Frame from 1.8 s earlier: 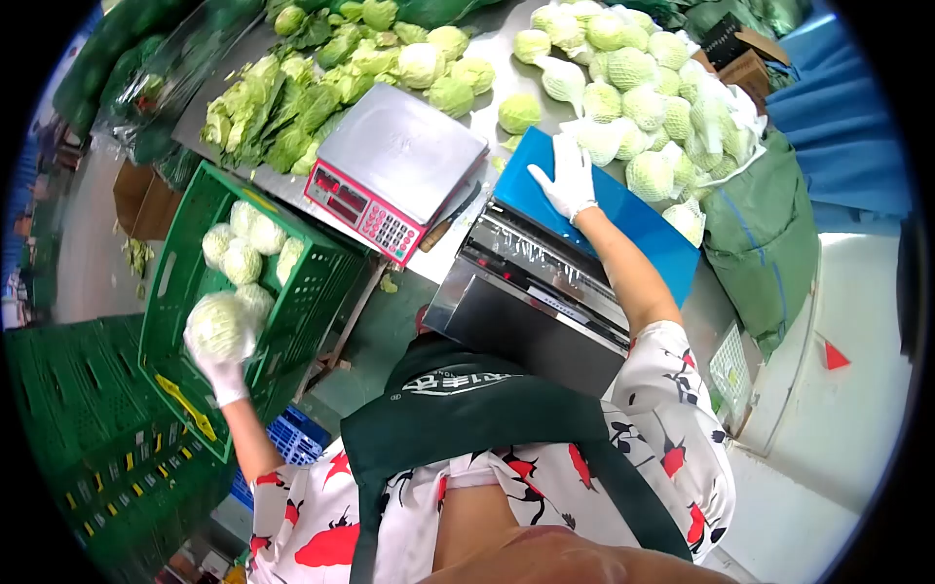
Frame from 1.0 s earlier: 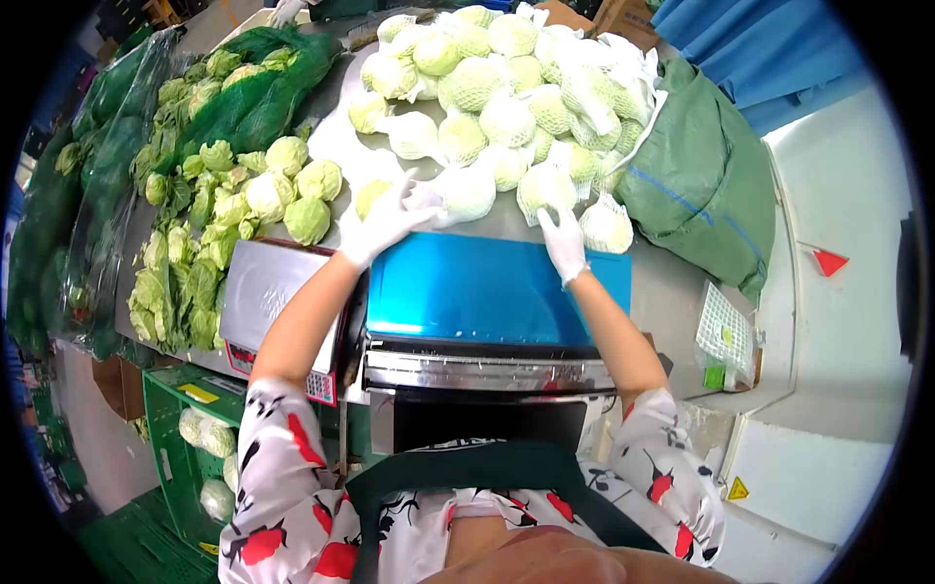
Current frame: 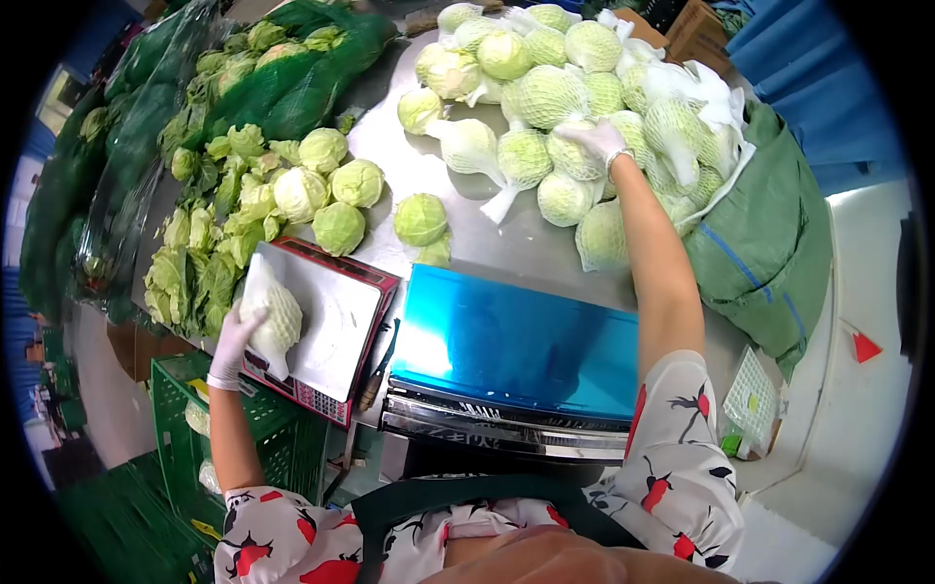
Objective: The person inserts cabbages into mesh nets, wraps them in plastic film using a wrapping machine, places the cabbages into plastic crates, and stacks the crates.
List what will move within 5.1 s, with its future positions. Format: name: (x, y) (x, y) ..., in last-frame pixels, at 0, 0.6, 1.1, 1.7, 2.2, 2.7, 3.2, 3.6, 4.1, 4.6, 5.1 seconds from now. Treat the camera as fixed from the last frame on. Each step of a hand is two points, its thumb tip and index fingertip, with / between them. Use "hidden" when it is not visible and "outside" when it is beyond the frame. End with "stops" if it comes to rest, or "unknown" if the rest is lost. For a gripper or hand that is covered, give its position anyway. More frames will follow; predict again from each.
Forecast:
small pale cabbage: (272, 314) (267, 309) (267, 300) (169, 416) (163, 441) (249, 321) (366, 212) (381, 235) stops
cabbage in white mesh net: (579, 150) (598, 158) (406, 252) (294, 334) (303, 331) (359, 325) (558, 361) (562, 370) stops
white foam mesh net: (272, 314) (268, 312) (267, 300) (172, 420) (166, 444) (250, 327) (370, 215) (381, 235) stops
clear plastic wrapping film: (504, 426) (504, 426) (504, 426) (504, 426) (504, 426) (504, 426) (504, 426) (504, 426) (519, 421) (515, 431) (550, 370)
left hand: (264, 311)/(260, 298) (197, 350)/(170, 341) (291, 325)/(238, 286) (141, 442)/(150, 401) (140, 470)/(145, 428) (216, 339)/(234, 307) (395, 221)/(343, 198) (429, 371)/(415, 337) (446, 426)/(433, 389) (439, 449)/(444, 427) (522, 420)/(555, 349)
right hand: (557, 136)/(591, 132) (613, 138)/(600, 138) (421, 231)/(413, 227) (283, 331)/(308, 254) (285, 334)/(317, 257) (354, 334)/(358, 290) (541, 388)/(593, 338) (579, 407)/(631, 368) (601, 440)/(616, 427) (595, 473)/(591, 460) (576, 424)/(615, 347)

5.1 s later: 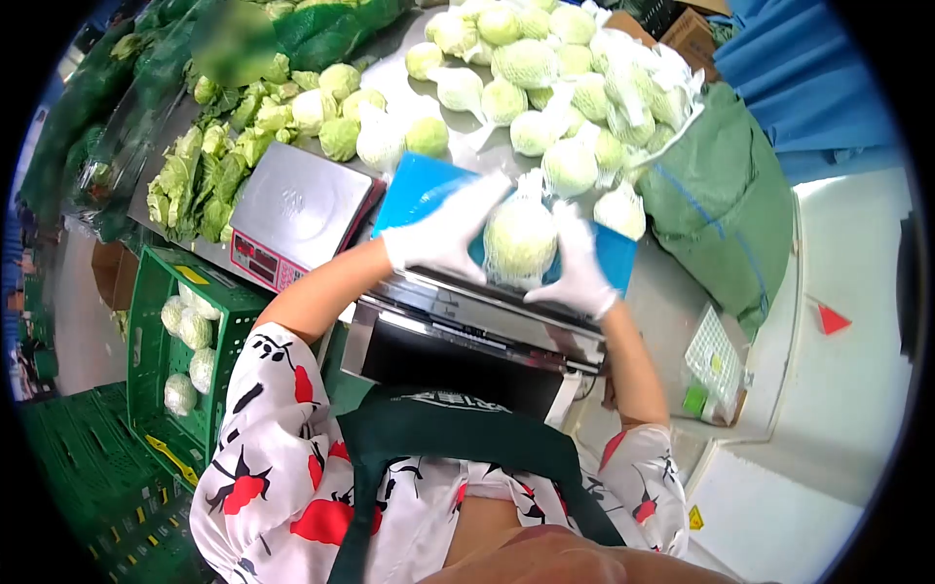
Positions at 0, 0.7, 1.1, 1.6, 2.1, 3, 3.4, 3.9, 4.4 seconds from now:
small pale cabbage: (380, 143) (380, 143) (380, 143) (380, 143) (380, 143) (380, 143) (386, 136) (391, 130) (412, 197)
cabbage in white mesh net: (520, 238) (463, 401) (453, 381) (445, 410) (425, 420) (178, 360) stops
small green cabbage: (427, 136) (427, 136) (427, 136) (427, 136) (427, 136) (429, 137) (435, 131) (503, 226) (505, 221)
white foam mesh net: (380, 143) (380, 143) (380, 143) (380, 143) (380, 143) (380, 143) (386, 136) (391, 131) (412, 198)
clear plastic wrapping film: (511, 248) (454, 367) (455, 370) (458, 304) stops
left hand: (483, 267)/(510, 181) (458, 373)/(468, 386) (408, 398)/(419, 369) (416, 420)/(414, 415) (434, 354)/(446, 324) (178, 263)/(159, 250) (391, 155)/(381, 108) (393, 112)/(389, 110) (393, 169)/(412, 171)
right hand: (533, 291)/(564, 203) (495, 385)/(473, 391) (493, 410)/(487, 404) (460, 418)/(457, 428) (416, 398)/(406, 386) (420, 125)/(451, 120) (427, 108)/(431, 120) (488, 229)/(522, 194) (405, 213)/(392, 186)

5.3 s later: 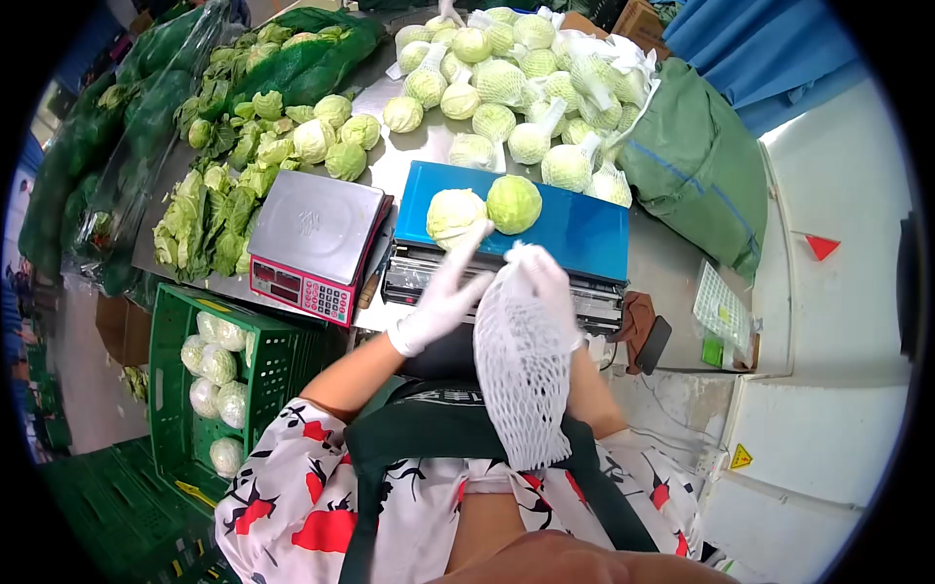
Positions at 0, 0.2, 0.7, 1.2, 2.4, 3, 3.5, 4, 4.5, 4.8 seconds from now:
small pale cabbage: (456, 218) (456, 218) (456, 218) (456, 218) (456, 218) (459, 209) (494, 218) stops
small green cabbage: (513, 204) (513, 204) (513, 204) (513, 204) (513, 204) (520, 196) (551, 225) (548, 228) (551, 236) (551, 236)
white foam mesh net: (522, 358) (536, 372) (493, 281) (474, 369) (484, 279) (489, 200) (520, 217) (522, 223) stops
clear plastic wrapping film: (438, 277) (438, 277) (438, 277) (438, 277) (438, 277) (438, 277) (438, 277) (438, 277) (438, 277) (505, 274)
left hand: (486, 274)/(480, 223) (504, 296)/(510, 253) (398, 254)/(406, 249) (453, 296)/(465, 260) (433, 271)/(443, 259) (435, 174)/(453, 187) (495, 184)/(506, 165) (507, 202)/(500, 181) (426, 241)/(404, 208) (437, 273)/(434, 250)
right hand: (525, 252)/(506, 254) (502, 281)/(503, 262) (602, 275)/(579, 252) (545, 271)/(518, 257) (538, 264)/(548, 269) (544, 171)/(530, 178) (562, 201)/(548, 178) (566, 201)/(562, 197) (613, 260)/(633, 254) (568, 292)/(572, 284)

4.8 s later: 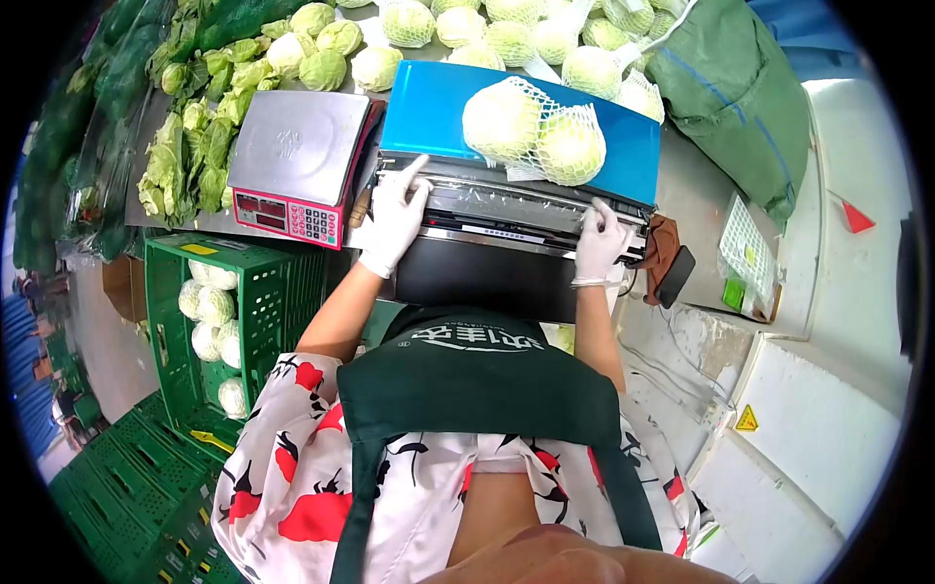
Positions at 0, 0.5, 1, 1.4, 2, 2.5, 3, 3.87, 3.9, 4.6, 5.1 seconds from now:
small pale cabbage: (501, 121) (501, 121) (500, 128) (466, 286) (467, 276) (465, 325) (485, 352) (184, 389) (186, 391) (175, 420) hidden
small green cabbage: (570, 147) (570, 147) (571, 149) (537, 302) (534, 287) (525, 337) (567, 331) (163, 350) (164, 357) (207, 429) (207, 402)
white foam mesh net: (535, 133) (535, 133) (535, 139) (501, 295) (500, 281) (495, 331) (522, 342) (189, 356) (188, 363) (194, 422) (209, 407)
clear plastic wrapping film: (504, 201) (542, 126) (532, 154) (503, 274) (499, 270) (491, 203) stops
left hand: (429, 189)/(425, 162) (487, 143)/(480, 36) (497, 126)/(492, 100) (458, 257)/(467, 279) (413, 284)/(430, 263) (452, 326)/(456, 325) (472, 290)/(503, 293) (179, 385)/(181, 363) (180, 389)/(182, 370) (197, 416)/(180, 436) (176, 380)/(170, 386)
right hand: (586, 213)/(592, 204) (599, 182)/(641, 109) (577, 161)/(586, 134) (551, 295)/(540, 298) (561, 310)/(562, 306) (527, 347)/(526, 335) (515, 297)/(522, 280) (274, 337)/(262, 300) (280, 330)/(272, 298) (343, 273)/(344, 267) (372, 289)/(379, 269)

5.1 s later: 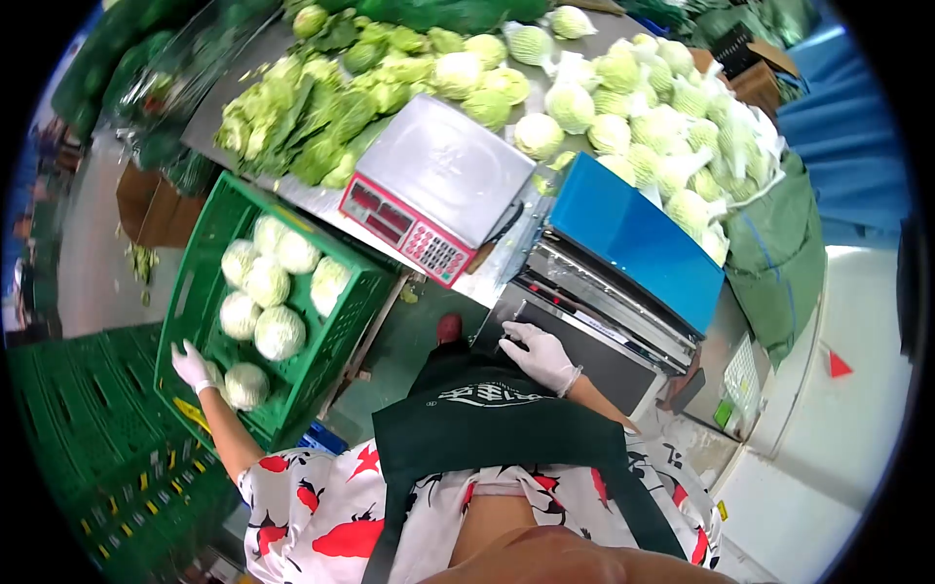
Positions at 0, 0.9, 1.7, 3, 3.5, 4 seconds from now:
cabbage in white mesh net: (570, 105) (576, 101) (644, 240) stops
clear plastic wrapping film: (606, 299) (606, 299) (606, 299) (606, 299) (613, 305) (677, 247)
left hand: (183, 339)/(172, 341) (587, 102)/(557, 88) (418, 146)/(391, 123) (636, 287)/(627, 237) (580, 271)/(585, 257) (658, 253)/(655, 156)
right hand: (504, 344)/(507, 326) (664, 287)/(658, 278) (591, 231)/(583, 218) (707, 319)/(710, 318) (672, 335)/(672, 330) (728, 297)/(749, 252)

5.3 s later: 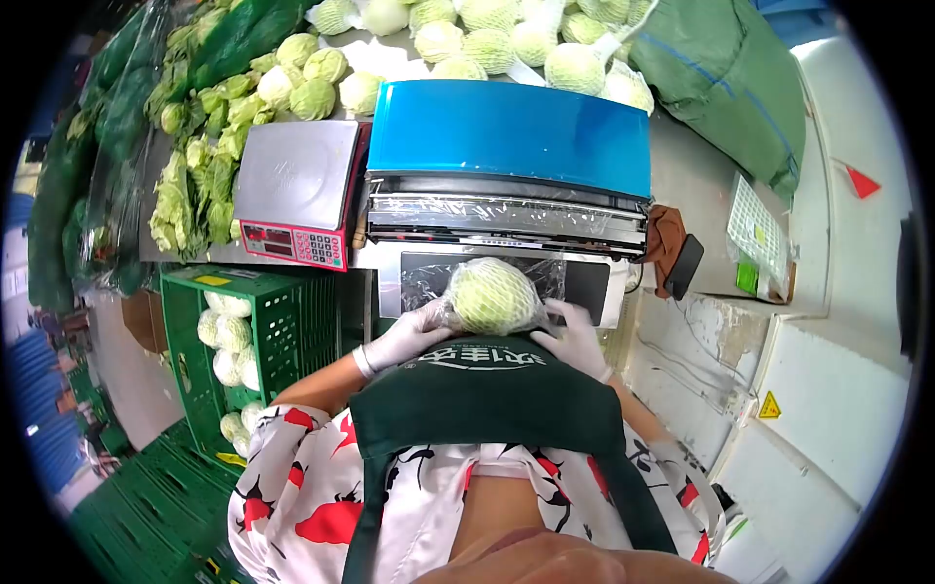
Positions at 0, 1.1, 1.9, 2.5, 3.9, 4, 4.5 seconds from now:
cabbage in white mesh net: (492, 296) (491, 354) (218, 396) (209, 354) stops
clear plastic wrapping film: (492, 285) (476, 208) stops
left hand: (452, 331)/(464, 304) (464, 309)/(485, 275) (193, 411)/(202, 396) (215, 291)/(198, 279) (370, 183)/(377, 173) (370, 182)/(378, 174) (364, 191)/(378, 189)
right hand: (535, 321)/(529, 321) (479, 312)/(474, 307) unknown

